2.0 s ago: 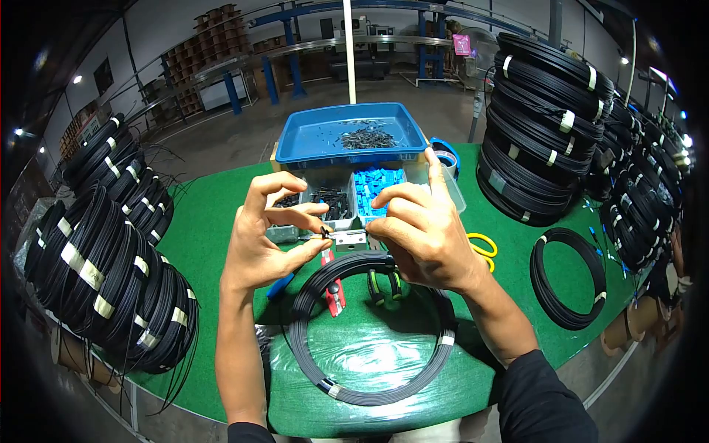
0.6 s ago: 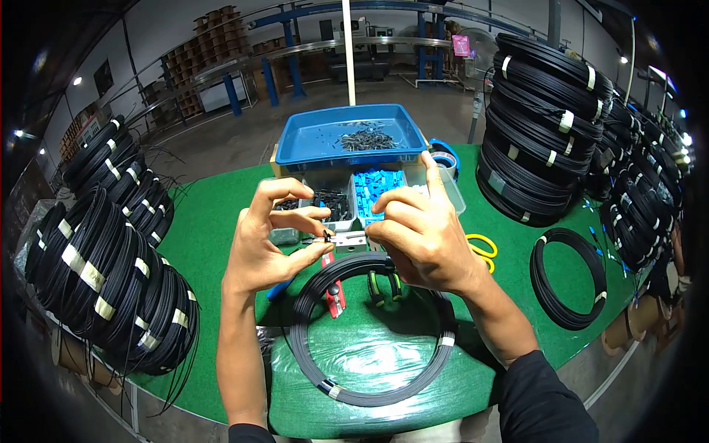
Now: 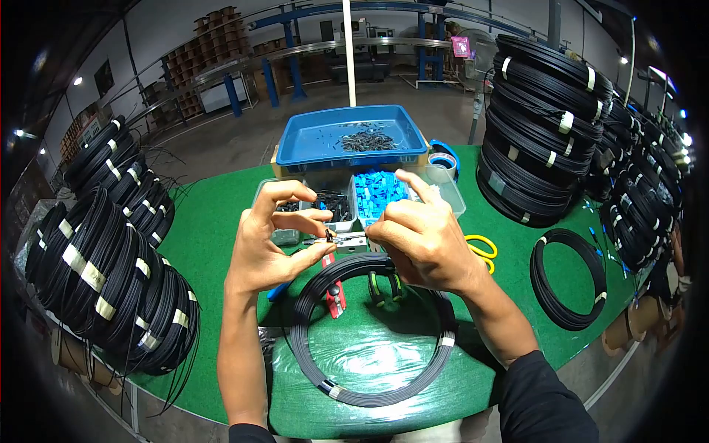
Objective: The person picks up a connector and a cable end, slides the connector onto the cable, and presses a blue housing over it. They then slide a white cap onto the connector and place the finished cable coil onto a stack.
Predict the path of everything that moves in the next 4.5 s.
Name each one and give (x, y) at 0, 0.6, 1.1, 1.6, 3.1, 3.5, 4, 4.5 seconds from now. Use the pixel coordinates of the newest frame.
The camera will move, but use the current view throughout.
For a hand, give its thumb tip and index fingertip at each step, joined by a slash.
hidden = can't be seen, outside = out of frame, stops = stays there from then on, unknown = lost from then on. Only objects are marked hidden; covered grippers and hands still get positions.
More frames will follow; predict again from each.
black connector: (326, 237) (330, 233) (334, 232) (332, 232) (344, 238) (356, 246) (348, 234) (359, 228)
left hand: (331, 246)/(311, 196) (332, 242)/(326, 217) (337, 240)/(334, 220) (336, 241)/(332, 220) (342, 244)/(337, 220) (344, 254)/(351, 237) (337, 246)/(342, 229) (351, 239)/(347, 229)
right hand: (388, 245)/(374, 233) (390, 245)/(372, 230) (393, 246)/(367, 226) (388, 247)/(364, 227) (369, 250)/(371, 238) (368, 249)/(380, 243) (408, 230)/(381, 205) (394, 223)/(381, 216)

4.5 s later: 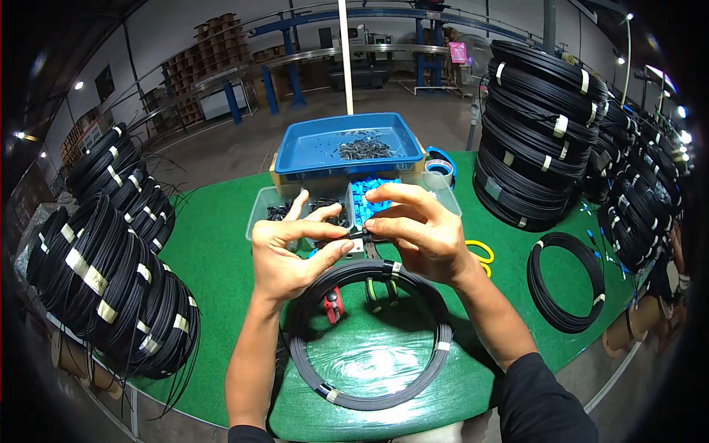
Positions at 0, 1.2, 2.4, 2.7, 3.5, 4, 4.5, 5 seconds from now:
black connector: (353, 235) (355, 234) (367, 245) (358, 237) (361, 239) (361, 245) (360, 236) (363, 239)
left hand: (346, 246)/(342, 236) (344, 240)/(345, 229) (354, 251)/(359, 248) (351, 250)/(351, 240) stops
right hand: (388, 230)/(374, 223) (374, 243)/(370, 234) (375, 252)/(374, 243) (375, 251)/(373, 242) (377, 251)/(377, 247) (378, 253)/(378, 250) (377, 239)/(376, 237) (378, 245)/(379, 241)

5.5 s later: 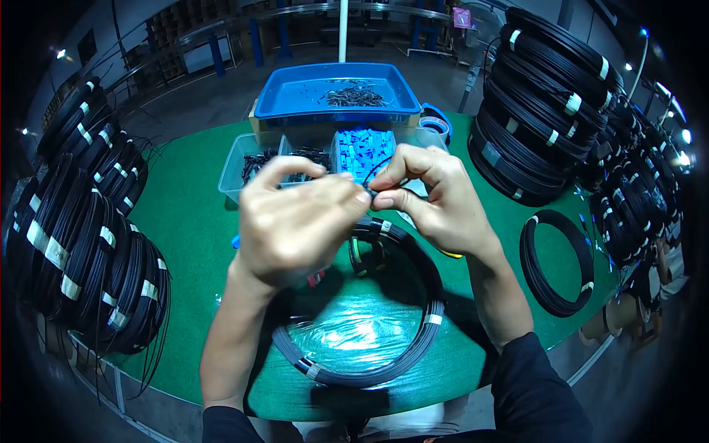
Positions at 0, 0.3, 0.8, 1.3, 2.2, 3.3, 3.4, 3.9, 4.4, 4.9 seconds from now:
black connector: (370, 195) (359, 197) (355, 194) (364, 200) (365, 199) (357, 184) (356, 178) (352, 180) (345, 183) (362, 185)
left hand: (353, 206)/(359, 204) (347, 212)/(345, 201) (343, 206)/(339, 196) (347, 210)/(350, 206) (357, 212)/(355, 206) (342, 195)/(350, 154) (338, 186)/(329, 117) (323, 186)/(302, 109) (329, 183)/(302, 93) (326, 186)/(310, 111)
right hand: (375, 200)/(381, 192) (377, 209)/(376, 207) (379, 196)/(379, 199) (376, 211)/(383, 198) (387, 204)/(387, 212) (396, 173)/(390, 157) (400, 170)/(395, 145) (398, 172)/(387, 146) (386, 205)/(345, 173) (384, 189)/(377, 167)

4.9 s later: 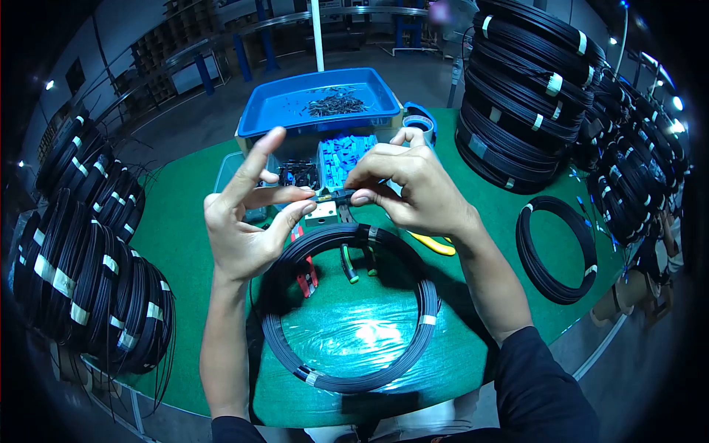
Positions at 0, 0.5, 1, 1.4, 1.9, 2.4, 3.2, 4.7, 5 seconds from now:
black connector: (333, 196) (369, 153) (392, 154) (386, 153) (381, 155) (360, 161) (323, 190) (333, 199) (338, 205)
blue connector housing: hidden hidden hidden hidden hidden (325, 156) (282, 192) (308, 207) (316, 214)
left hand: (301, 200)/(273, 131) (310, 174)/(311, 168) (330, 172)/(345, 172) (329, 162)/(344, 161) (333, 174)/(347, 169) (319, 162)/(319, 150) (281, 203)/(255, 142) (315, 214)/(301, 156) (324, 220)/(310, 163)
right hand: (358, 197)/(348, 176) (391, 161)/(389, 155) (409, 160)/(411, 162) (403, 158)/(403, 160) (399, 161)/(399, 162) (381, 167)/(380, 165) (353, 194)/(353, 182) (357, 206)/(344, 191) (367, 210)/(350, 201)

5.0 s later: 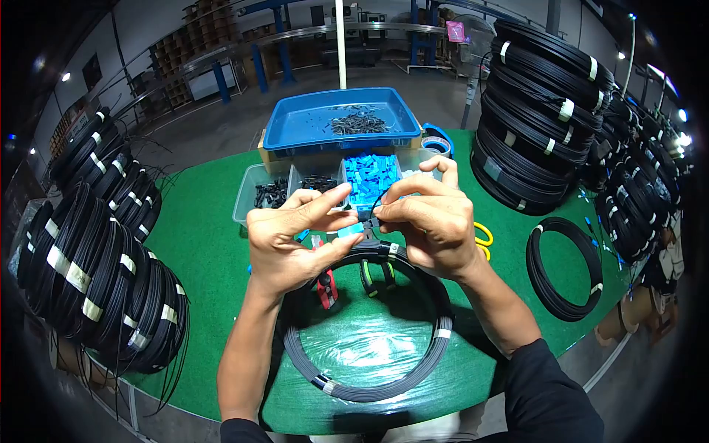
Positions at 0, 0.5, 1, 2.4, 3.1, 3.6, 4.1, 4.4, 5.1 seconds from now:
black connector: (370, 223) (372, 218) (376, 220) (450, 158) (448, 156) (449, 156) (447, 145) (404, 169) (367, 198)
blue connector housing: (350, 230) (340, 223) (345, 223) (440, 150) (438, 148) (438, 147) (433, 135) (384, 165) (344, 199)
small white cap: hidden hidden hidden hidden hidden hidden hidden (352, 174) (320, 200)
left hand: (356, 236)/(349, 182) (343, 230)/(331, 164) (345, 230)/(327, 157) (417, 184)/(423, 184) (418, 181)/(420, 179) (424, 191)/(429, 189) (426, 176)/(438, 172) (344, 182)/(346, 170) (308, 202)/(310, 192)
right hand: (395, 228)/(383, 220) (393, 220)/(391, 216) (393, 227)/(390, 212) (459, 167)/(457, 167) (458, 165)/(455, 163) (458, 165)/(457, 163) (456, 155)/(451, 151) (417, 177)/(415, 168) (380, 206)/(380, 194)

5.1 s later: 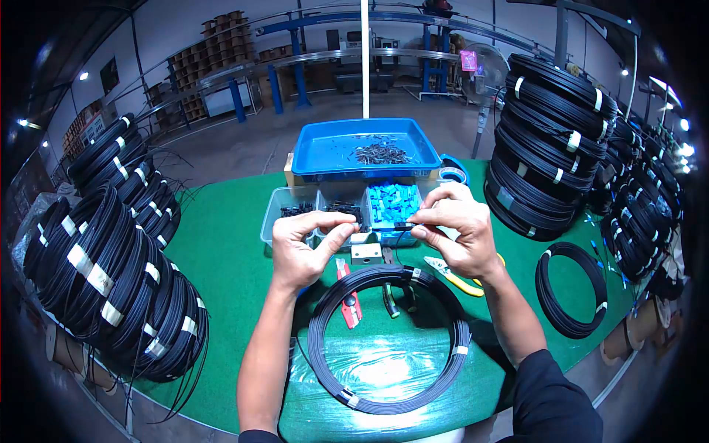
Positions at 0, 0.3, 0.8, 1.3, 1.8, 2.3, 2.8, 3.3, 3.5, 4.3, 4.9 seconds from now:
black connector: (402, 226) (401, 228) (400, 230) (401, 230) (399, 238) (396, 244) (391, 239) (377, 234) (376, 234) (268, 255) hidden
blue connector housing: (382, 226) (382, 228) (381, 229) (381, 229) (381, 241) (377, 250) (371, 243) (357, 237) (358, 238) (259, 263) hidden
small white cap: (359, 226) (367, 229) (368, 229) (369, 228) (367, 244) (365, 254) (358, 246) (344, 241) (345, 241) hidden hidden
left hand: (348, 227)/(349, 218) (357, 231)/(358, 224) (359, 230)/(359, 222) (361, 230)/(362, 222) (362, 242)/(363, 220) (354, 247)/(360, 240) (368, 257)/(368, 214) (358, 246)/(354, 200) (359, 245)/(352, 197) (260, 266)/(256, 260) (327, 359)/(286, 339)
right hand: (413, 233)/(415, 223) (413, 236)/(416, 225) (412, 239)/(413, 228) (413, 240)/(413, 228) (411, 242)/(409, 233) (406, 247)/(405, 237) (404, 243)/(402, 233) (413, 231)/(411, 220) (414, 228)/(413, 216) (407, 248)/(399, 229) (430, 301)/(428, 263)

